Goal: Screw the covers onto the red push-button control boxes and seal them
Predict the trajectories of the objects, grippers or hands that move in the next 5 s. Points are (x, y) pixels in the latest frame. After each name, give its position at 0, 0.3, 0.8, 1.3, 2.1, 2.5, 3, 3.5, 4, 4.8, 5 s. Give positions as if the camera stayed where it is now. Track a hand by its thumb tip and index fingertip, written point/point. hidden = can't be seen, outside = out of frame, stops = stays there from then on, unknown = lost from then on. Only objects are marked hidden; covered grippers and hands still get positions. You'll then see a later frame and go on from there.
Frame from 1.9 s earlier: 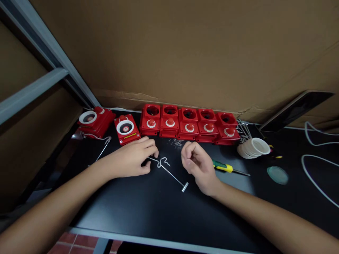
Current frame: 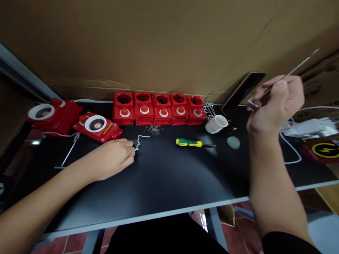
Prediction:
red push-button control box: (98, 128) (98, 128) (98, 128) (98, 128) (101, 129) (100, 132) (110, 140) (130, 148) (124, 140) (124, 144) (124, 146)
green and yellow screwdriver: (193, 143) (193, 143) (193, 143) (193, 143) (193, 143) (193, 143) (193, 143) (193, 143) (188, 143) (168, 146) (168, 150)
metal T-shaped pin: (283, 79) (266, 83) (228, 105) (218, 105) hidden hidden hidden hidden hidden hidden hidden
white cord: (139, 140) (138, 140) (138, 140) (137, 140) (124, 152) (126, 157) (167, 151) (166, 131) (155, 136) stops
left hand: (134, 153)/(126, 163) (135, 153)/(126, 162) (135, 154)/(126, 162) (134, 153)/(126, 161) (152, 177)/(146, 182) (159, 183)/(150, 188) (152, 166)/(144, 170) (137, 142)/(139, 139) (126, 152)/(134, 134) (134, 157)/(134, 150) (132, 158)/(134, 149)
right hand: (281, 81)/(265, 90) (260, 86)/(254, 89) (230, 101)/(231, 100) (223, 111)/(225, 109) (198, 134)/(190, 137) (151, 192)/(161, 182) (193, 136)/(210, 147) (195, 121)/(200, 133) (182, 147)/(188, 141) (171, 150)/(175, 141) (170, 154)/(167, 151)

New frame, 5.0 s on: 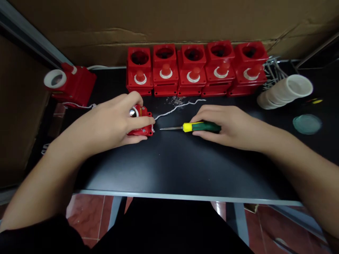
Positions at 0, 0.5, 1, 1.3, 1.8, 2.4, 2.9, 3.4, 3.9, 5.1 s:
red push-button control box: (139, 121) (140, 120) (140, 120) (140, 117) (143, 122) (149, 123) (144, 130) (142, 123) (138, 130) (137, 113)
green and yellow screwdriver: (194, 127) (190, 126) (190, 126) (191, 125) (198, 124) (198, 126) (195, 129) (200, 118) (196, 120) (210, 101)
left hand: (147, 134)/(150, 124) (149, 133)/(150, 123) (147, 132)/(152, 120) (149, 129)/(152, 116) (153, 133)/(156, 115) (149, 137)/(162, 135) (150, 138)/(154, 127) (152, 130)/(154, 119) (147, 139)/(149, 128) (143, 125)/(150, 104)
right hand: (194, 133)/(190, 128) (189, 134)/(185, 129) (189, 133)/(185, 128) (189, 132)/(186, 127) (197, 116)/(191, 125) (192, 125)/(195, 123) (191, 133)/(188, 129) (196, 109)/(206, 124) (193, 110)/(202, 123) (224, 86)/(214, 99)

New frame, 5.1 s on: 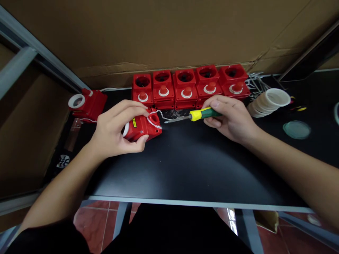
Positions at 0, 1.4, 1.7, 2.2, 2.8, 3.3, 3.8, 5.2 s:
red push-button control box: (141, 126) (144, 137) (146, 138) (148, 140) (149, 140) (149, 140) (148, 136) (148, 136)
green and yellow screwdriver: (199, 114) (184, 134) (188, 137) (195, 132) (195, 137) (196, 133) (198, 124) (198, 126)
left hand: (146, 135)/(151, 118) (146, 141)/(149, 131) (147, 145)/(152, 135) (152, 146)/(158, 135) (152, 146)/(158, 135) (153, 147)/(157, 135) (152, 141)/(155, 129) (151, 142)/(155, 130)
right hand: (208, 103)/(205, 111) (186, 132)/(186, 134) (185, 134)/(194, 139) (191, 140)/(198, 132) (193, 134)/(192, 134) (204, 120)/(196, 119) (210, 112)/(209, 109) (211, 116)/(202, 111)

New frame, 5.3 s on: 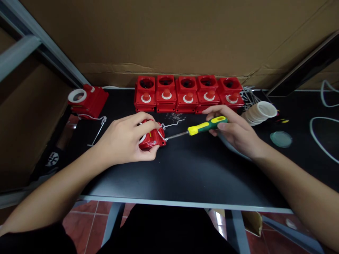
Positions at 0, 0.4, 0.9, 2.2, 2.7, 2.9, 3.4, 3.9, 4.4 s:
right hand: (212, 126)/(203, 114) (209, 120)/(200, 119) (206, 118)/(198, 121) (208, 118)/(197, 120) (202, 129)/(196, 121) (202, 137)/(196, 123) (200, 127)/(200, 121) (217, 111)/(204, 121) (211, 118)/(202, 119)

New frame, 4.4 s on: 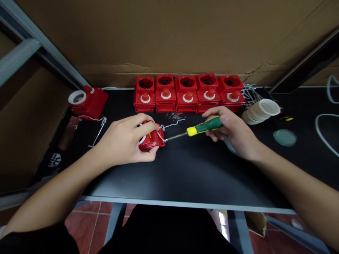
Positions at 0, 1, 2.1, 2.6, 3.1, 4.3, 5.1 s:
red push-button control box: (150, 138) (150, 138) (149, 138) (139, 135) (139, 135) (144, 135) (145, 134)
green and yellow screwdriver: (197, 129) (204, 124) (213, 123) (201, 130) (212, 130) (303, 82) (317, 116)
small silver screw: (166, 140) (171, 139) (183, 144) (168, 144) (165, 144) hidden hidden
left hand: (152, 143)/(158, 131) (152, 143)/(157, 132) (154, 142)/(158, 132) (164, 147)/(163, 147) (160, 143)/(162, 147) (148, 132)/(156, 127) (145, 142)/(145, 125)
right hand: (211, 118)/(202, 119) (215, 124)/(213, 114) (223, 115)/(222, 110) (213, 126)/(210, 120) (221, 121)/(215, 115) (251, 93)/(269, 85) (258, 108)/(263, 103)

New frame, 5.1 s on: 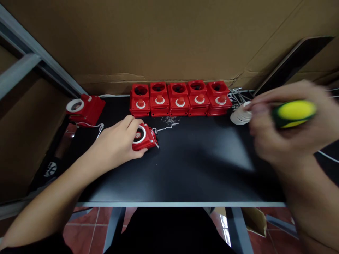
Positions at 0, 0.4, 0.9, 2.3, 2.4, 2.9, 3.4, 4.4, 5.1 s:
red push-button control box: (142, 138) (155, 144) (156, 147) (152, 146) (154, 144) (160, 140) (164, 141) (162, 148) (162, 149)
green and yellow screwdriver: (286, 115) (191, 159) (220, 142) outside outside (221, 123) (219, 114) (222, 108) (210, 114)
white cord: (161, 130) (171, 133) (179, 138) hidden hidden hidden hidden hidden hidden
left hand: (142, 146)/(142, 129) (158, 154)/(158, 134) (158, 156)/(160, 136) (139, 155)/(148, 128) (140, 154)/(149, 129) (157, 158)/(156, 128) (155, 153)/(162, 128) (166, 161)/(162, 139) (168, 163)/(161, 143)
right hand: (240, 110)/(244, 105) (177, 160)/(177, 152) (204, 134)/(200, 137) unknown

